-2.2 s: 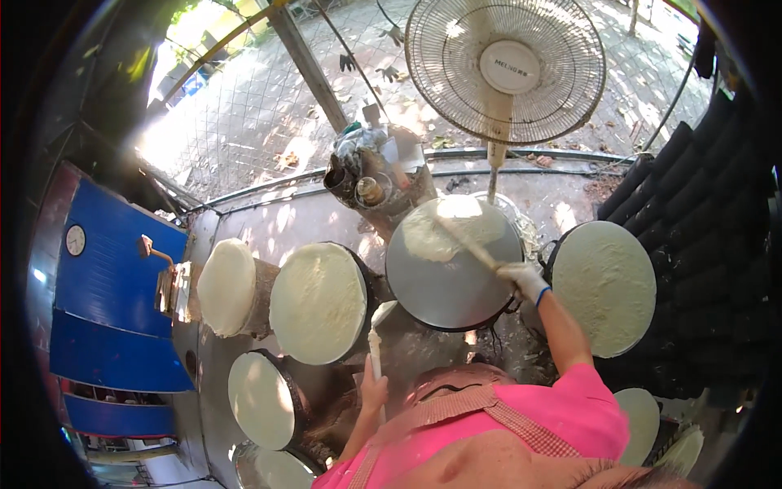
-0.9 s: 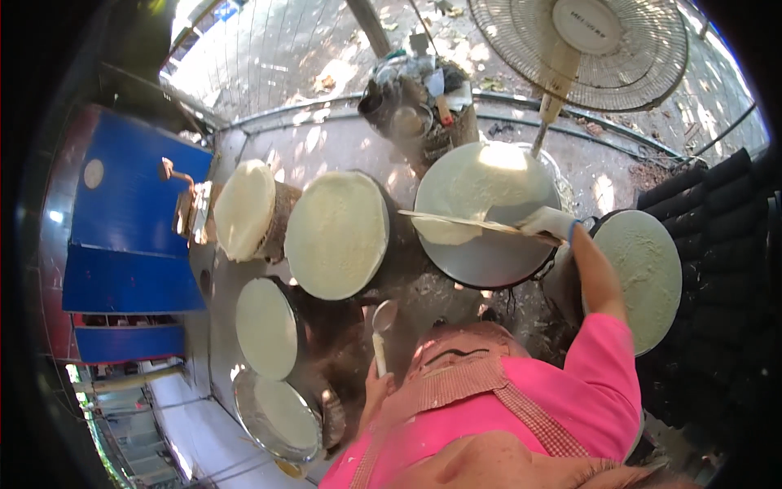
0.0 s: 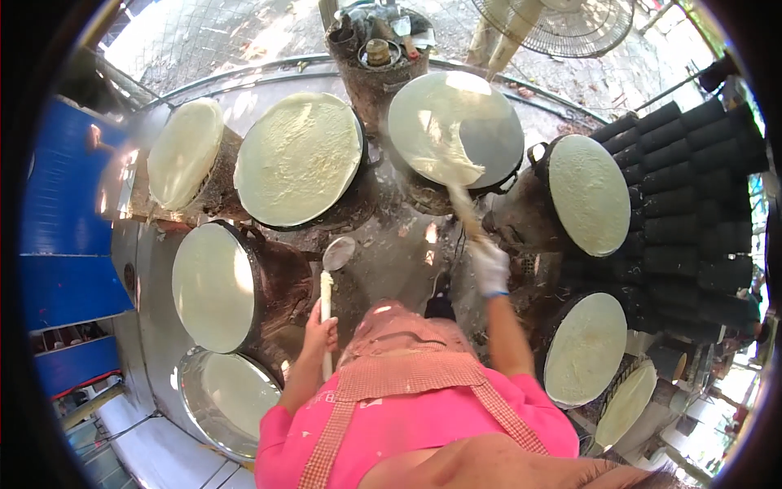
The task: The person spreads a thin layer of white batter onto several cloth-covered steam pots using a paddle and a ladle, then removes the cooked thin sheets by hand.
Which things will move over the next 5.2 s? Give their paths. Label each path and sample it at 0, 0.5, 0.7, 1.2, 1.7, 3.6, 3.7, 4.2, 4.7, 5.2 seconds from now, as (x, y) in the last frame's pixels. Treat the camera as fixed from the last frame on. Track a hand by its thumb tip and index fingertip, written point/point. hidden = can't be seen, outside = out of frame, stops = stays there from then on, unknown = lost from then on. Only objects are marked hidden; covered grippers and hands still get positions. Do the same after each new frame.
long wooden paddle: (464, 208) (437, 196) (496, 192) (501, 166) (518, 115) (463, 212) (427, 196) (355, 179) (309, 192) (300, 198)
metal ladle with pale handle: (328, 297) (319, 305) (317, 304) (357, 274) (368, 279) (387, 237) (371, 242) (277, 223) (262, 211) (230, 256)
left hand: (336, 322)/(322, 297) (317, 327)/(314, 338) (316, 335)/(317, 349) (349, 302)/(345, 318) (364, 311)/(358, 325) (378, 245)/(391, 242) (369, 248)/(383, 240) (282, 217)/(284, 230) (266, 206)/(266, 217) (228, 259)/(235, 259)
right hand: (472, 246)/(475, 238) (448, 224)/(454, 218) (494, 230)/(495, 230) (498, 191)/(500, 188) (517, 152)/(515, 152) (481, 258)/(485, 253) (468, 260)/(472, 251) (409, 221)/(404, 211) (350, 233)/(357, 224) (340, 232)/(347, 222)

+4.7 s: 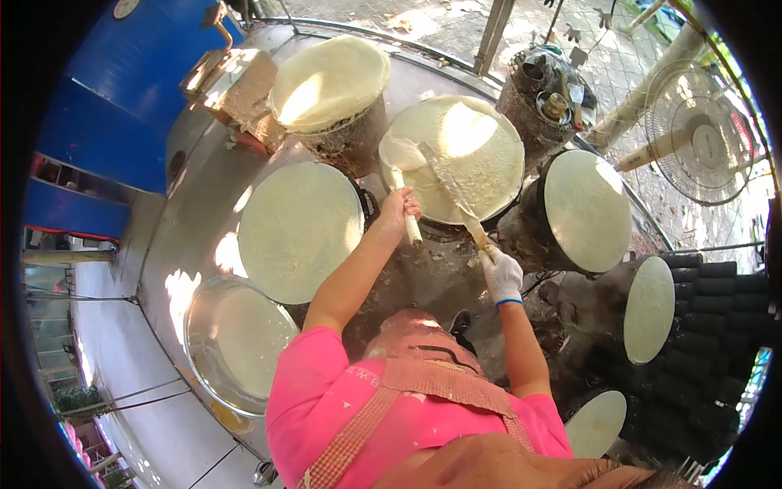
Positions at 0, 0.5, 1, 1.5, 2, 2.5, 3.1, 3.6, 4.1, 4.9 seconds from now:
long wooden paddle: (456, 198) (446, 199) (484, 215) (655, 360) outside (546, 428) (611, 416) outside outside (613, 473)
metal ladle with pale handle: (402, 188) (364, 218) (374, 277) (438, 405) (513, 399) (519, 403) (515, 389) (534, 393) (543, 422) (512, 396)
thin round cooked sheet: (595, 423) (595, 423) (595, 423) (595, 423) (595, 423) (595, 423) (607, 443) (629, 473) outside outside
left hand: (407, 186)/(405, 197) (357, 219)/(370, 225) (359, 287)/(361, 300) (478, 378)/(484, 394) (506, 390)/(500, 400) (513, 399)/(515, 408) (505, 382)/(504, 393) (525, 390)/(518, 397) (532, 418)/(535, 430) (499, 402)/(507, 405)
right hand: (478, 255)/(484, 250) (472, 250)/(478, 244) (502, 277)/(506, 259) (664, 347)/(661, 340) outside (510, 466)/(523, 471) (587, 463)/(590, 464) outside outside (582, 485)/(582, 488)

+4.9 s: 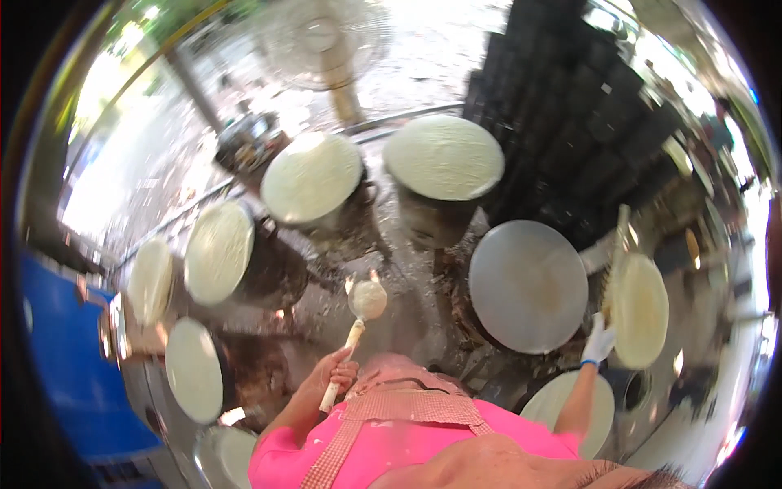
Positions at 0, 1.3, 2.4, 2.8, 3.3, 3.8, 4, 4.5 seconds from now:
long wooden paddle: (615, 269) (285, 472) (228, 421) (458, 380) (556, 335) (557, 311) (563, 306) (534, 294)
metal ladle with pale handle: (353, 335) outside (189, 446) (383, 354) (530, 270) (514, 225) (451, 258) (438, 265)
left hand: (347, 349)/(358, 345) outside (199, 458)/(209, 472) (373, 358)/(386, 361) (520, 278)/(529, 262) (495, 245)/(508, 218) (437, 279)/(452, 258) (414, 286)/(427, 263)
right hand: (599, 315)/(608, 316) (294, 465)/(295, 453) (283, 442)/(290, 441) (487, 434)/(495, 433) (535, 383)/(547, 374) (534, 339)/(532, 337) (547, 337)/(550, 337) (522, 329)/(520, 329)

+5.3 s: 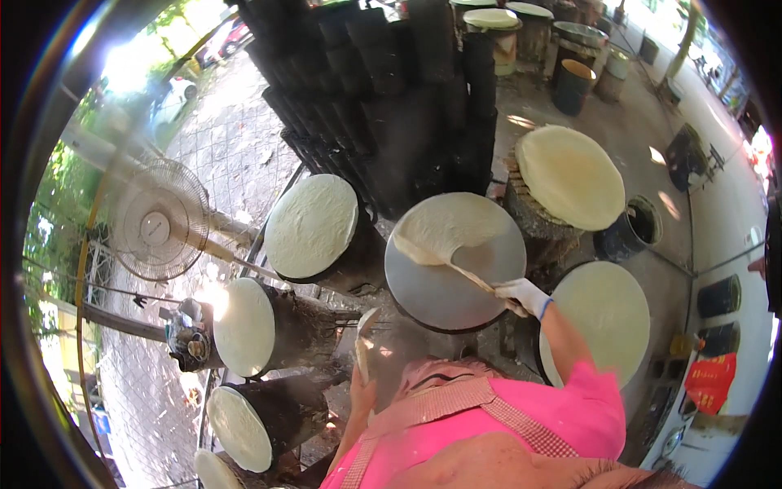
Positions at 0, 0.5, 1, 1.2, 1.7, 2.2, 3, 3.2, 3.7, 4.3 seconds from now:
long wooden paddle: (462, 271) (477, 256) (439, 244) (453, 289) (484, 315) (445, 328) (479, 323) (481, 307) (492, 306) (525, 271)
metal ladle with pale handle: (363, 355) (364, 378) (357, 385) (359, 391) (350, 400) (332, 398) (337, 402) (354, 394) (369, 389) (352, 384)
left hand: (372, 383)/(357, 365) (375, 399)/(359, 384) (373, 406)/(359, 392) (373, 410)/(359, 397) (360, 418)/(347, 403) (337, 417)/(331, 399) (333, 426)/(343, 413) (346, 417)/(354, 413) (366, 410)/(358, 419) (347, 407)/(341, 415)
right hand: (499, 289)/(493, 286) (505, 271)/(499, 270) (494, 261)/(488, 260) (515, 286)/(506, 287) (551, 322)/(552, 321) (458, 378)/(467, 373) (482, 360)/(490, 357) (482, 346)/(489, 339) (499, 342)/(503, 338) (507, 318)/(505, 318)

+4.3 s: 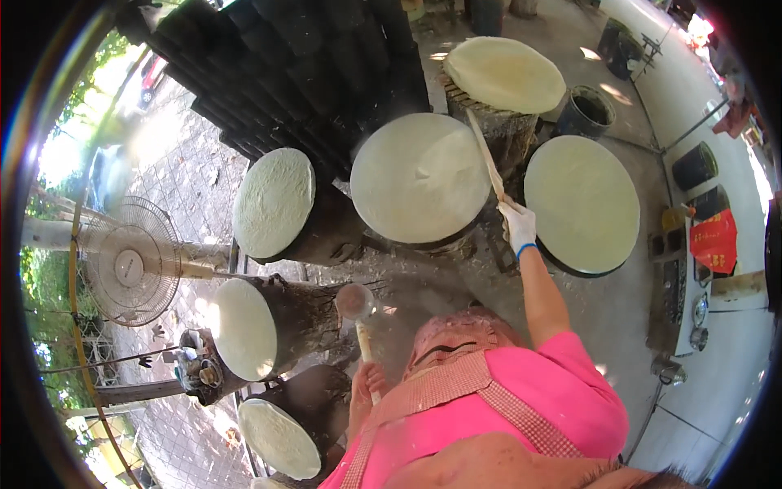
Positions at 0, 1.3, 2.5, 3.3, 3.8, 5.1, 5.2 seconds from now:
long wooden paddle: (487, 161) (453, 237) (292, 351) (318, 460) (295, 479) (475, 487) outside
metal ladle with pale handle: (363, 337) (396, 246) (368, 420) (439, 441) (445, 468) (512, 477) (514, 484)
thin round cooked sheet: (279, 438) (279, 438) (279, 438) (274, 447) (241, 459) stops
left hand: (367, 364)/(364, 375) (402, 254)/(400, 256) (368, 417)/(365, 406) (452, 438)/(440, 432) (452, 465)/(448, 465) (511, 478)/(514, 474) (511, 485)/(514, 481)
right hand: (488, 210)/(486, 214) (480, 272)/(488, 267) (333, 336)/(330, 323) (272, 429)/(270, 432) (262, 448)/(258, 453) (456, 487)/(445, 483) (457, 485)/(446, 481)

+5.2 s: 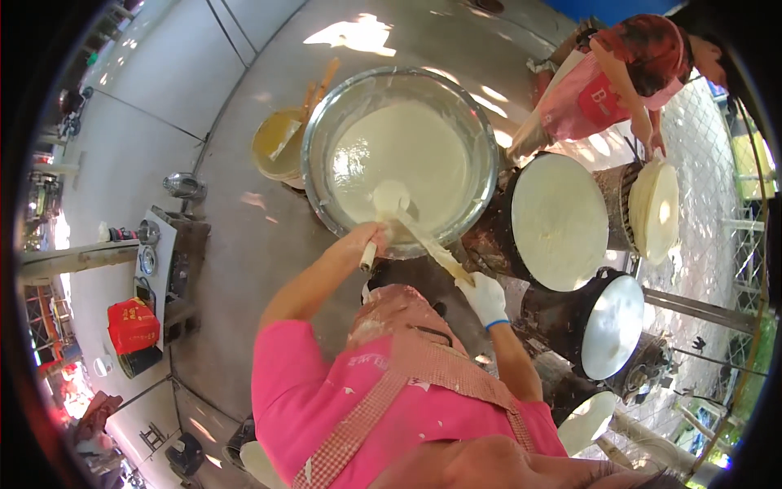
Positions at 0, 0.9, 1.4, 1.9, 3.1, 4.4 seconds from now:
long wooden paddle: (434, 248) (482, 258) (526, 372) (610, 373) (614, 333) (633, 334)
metal ladle with pale handle: (380, 224) (379, 211) (539, 333) (614, 320) (562, 286) (528, 305)
left hand: (383, 223)/(379, 230) (369, 212)/(362, 229) (538, 325)/(543, 340) (609, 322)/(617, 311) (543, 291)/(557, 276) (512, 333)/(518, 307)
right hand: (457, 284)/(468, 282) (501, 310)/(502, 304) (512, 417)/(514, 412) (583, 397)/(585, 394) (597, 355)/(595, 349) (618, 362)/(615, 357)

